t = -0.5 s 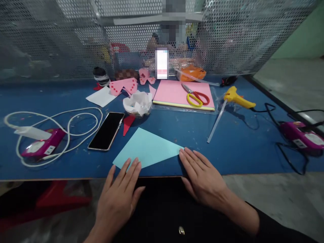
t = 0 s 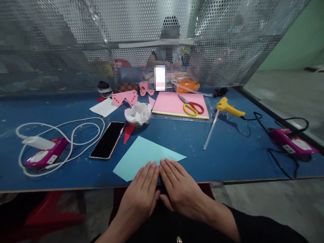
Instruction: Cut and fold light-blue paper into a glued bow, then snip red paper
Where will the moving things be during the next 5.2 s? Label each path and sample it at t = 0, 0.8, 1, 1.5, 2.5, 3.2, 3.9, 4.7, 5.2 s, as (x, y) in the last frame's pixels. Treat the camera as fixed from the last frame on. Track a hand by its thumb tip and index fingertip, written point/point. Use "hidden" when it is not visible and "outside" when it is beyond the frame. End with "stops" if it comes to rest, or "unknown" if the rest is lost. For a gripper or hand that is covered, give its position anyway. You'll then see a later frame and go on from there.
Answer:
light-blue folded paper: (145, 155) (145, 155) (145, 155) (145, 155) (151, 149) (151, 115) (135, 126) (115, 101) (118, 101)
scissors with red and yellow handles: (190, 107) (190, 107) (190, 107) (190, 107) hidden (196, 140) (192, 142) (181, 136) (178, 137)
left hand: (158, 186)/(159, 168) (140, 194)/(138, 174) (142, 193)/(141, 173) (136, 187)/(138, 171) (139, 167)/(135, 171) (151, 124)/(151, 122) (165, 135)/(162, 133) (142, 103)/(142, 107) (146, 106)/(146, 109)
right hand: (158, 192)/(157, 168) (164, 189)/(163, 164) (147, 203)/(144, 172) (173, 178)/(177, 156) unknown

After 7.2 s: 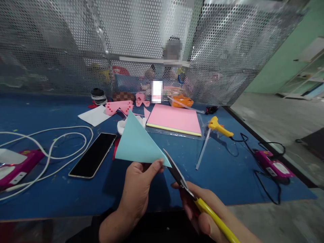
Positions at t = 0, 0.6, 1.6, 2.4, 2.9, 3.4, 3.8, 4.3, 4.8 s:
light-blue folded paper: (137, 144) (135, 143) (138, 142) (138, 166) (146, 175) (150, 179) (150, 180) (147, 174) (149, 178)
scissors with red and yellow handles: (192, 196) (193, 196) (193, 194) (209, 202) (210, 204) (209, 206) (208, 207) (208, 209) (212, 212)
left hand: (165, 158)/(161, 158) (165, 159)/(162, 158) (158, 157)/(157, 157) (137, 159)/(136, 147) (138, 160)/(133, 156) (144, 163)/(140, 158) stops
right hand: (201, 226)/(174, 187) (198, 221)/(175, 189) (197, 221)/(173, 196) (215, 223)/(190, 202) (230, 229)/(194, 198) unknown

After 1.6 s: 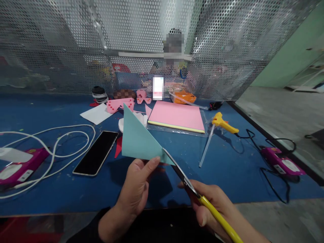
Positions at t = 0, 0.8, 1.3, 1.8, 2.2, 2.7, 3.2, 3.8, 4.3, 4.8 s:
light-blue folded paper: (139, 140) (139, 165) (148, 174) (152, 178) (152, 179) (149, 173) (151, 177) (149, 172) stops
scissors with red and yellow handles: (196, 194) (213, 202) (214, 204) (213, 206) (212, 207) (212, 208) (216, 212) (230, 212) (230, 211) (225, 210)
left hand: (159, 156)/(159, 155) (138, 157)/(137, 146) (139, 159)/(135, 155) (145, 162)/(142, 156) (147, 163)/(144, 157) (146, 163)/(144, 155) (145, 162)/(143, 155) (140, 157)/(141, 149) (139, 157)/(140, 152) (146, 160)/(145, 155)
right hand: (200, 223)/(175, 194) (220, 224)/(193, 201) (236, 232)/(197, 197) unknown

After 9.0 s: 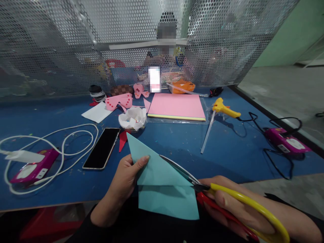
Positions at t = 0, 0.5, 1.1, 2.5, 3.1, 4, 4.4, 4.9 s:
light-blue folded paper: (160, 181) (160, 178) (160, 162) (153, 143) (143, 151) (144, 146) stops
scissors with red and yellow handles: (210, 192) (214, 189) (209, 92) (196, 159) (189, 164) (216, 195) (208, 188) (206, 190)
left hand: (152, 157)/(149, 159) (151, 155)/(149, 156) (168, 154)/(166, 146) (163, 160)/(166, 157) (165, 165)/(163, 158) (177, 160)/(173, 159) stops
right hand: (215, 195)/(217, 217) (226, 194)/(199, 190) (186, 119)/(187, 91) (183, 150)/(184, 143) (173, 161)/(177, 151) (222, 217)/(197, 188) (210, 202)/(187, 184) (209, 207)/(188, 188)

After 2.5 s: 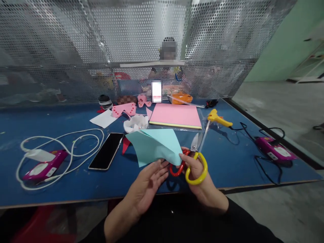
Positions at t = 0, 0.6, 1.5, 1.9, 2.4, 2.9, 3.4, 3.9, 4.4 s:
light-blue folded paper: (154, 146) (145, 153) (146, 148) (145, 149) (145, 149) (143, 150) (131, 147) (121, 150) (136, 151)
scissors with red and yellow handles: (191, 161) (185, 163) (206, 189) (198, 182) (197, 183) (200, 185) (195, 178) (185, 161) (185, 161)
left hand: (162, 160)/(165, 159) (164, 166)/(162, 160) (174, 161)/(171, 161) (173, 162)/(170, 162) (172, 161)/(171, 162) (173, 161)/(170, 162) (161, 160)/(158, 160) (161, 167)/(157, 169) (167, 170)/(165, 166)
right hand: (180, 152)/(182, 147) (171, 161)/(175, 154) (210, 208)/(192, 187) (200, 194)/(183, 182) (199, 197)/(183, 186) (200, 200)/(185, 185) (193, 180)/(191, 166) (171, 164)/(168, 174) (167, 161)/(165, 166)

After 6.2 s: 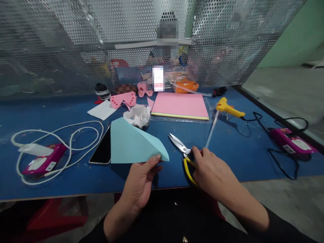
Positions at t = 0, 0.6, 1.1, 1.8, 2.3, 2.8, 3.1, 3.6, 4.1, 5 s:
light-blue folded paper: (134, 144) (135, 137) (136, 140) (130, 108) (134, 107) (134, 110) (133, 110) (135, 110) (135, 110) (134, 107)
scissors with red and yellow handles: (188, 156) (214, 176) (204, 176) (196, 140) (189, 131) (187, 131) (186, 131) (187, 132) (187, 131) (186, 135)
left hand: (161, 155)/(157, 153) (162, 145)/(160, 144) (166, 147)/(163, 144) (164, 119)/(162, 120) (162, 117)/(159, 117) (161, 118)/(158, 118) (161, 118)/(158, 118) (161, 118)/(158, 119) (161, 119)/(158, 118) (154, 114)/(149, 113)
right hand: (201, 169)/(193, 149) (231, 193)/(202, 168) (207, 196)/(188, 172) (206, 150)/(182, 143) (196, 143)/(177, 137) (192, 140)/(176, 141) (191, 137)/(176, 140) (191, 138)/(176, 141) (189, 140)/(176, 142) (185, 150)/(179, 147)

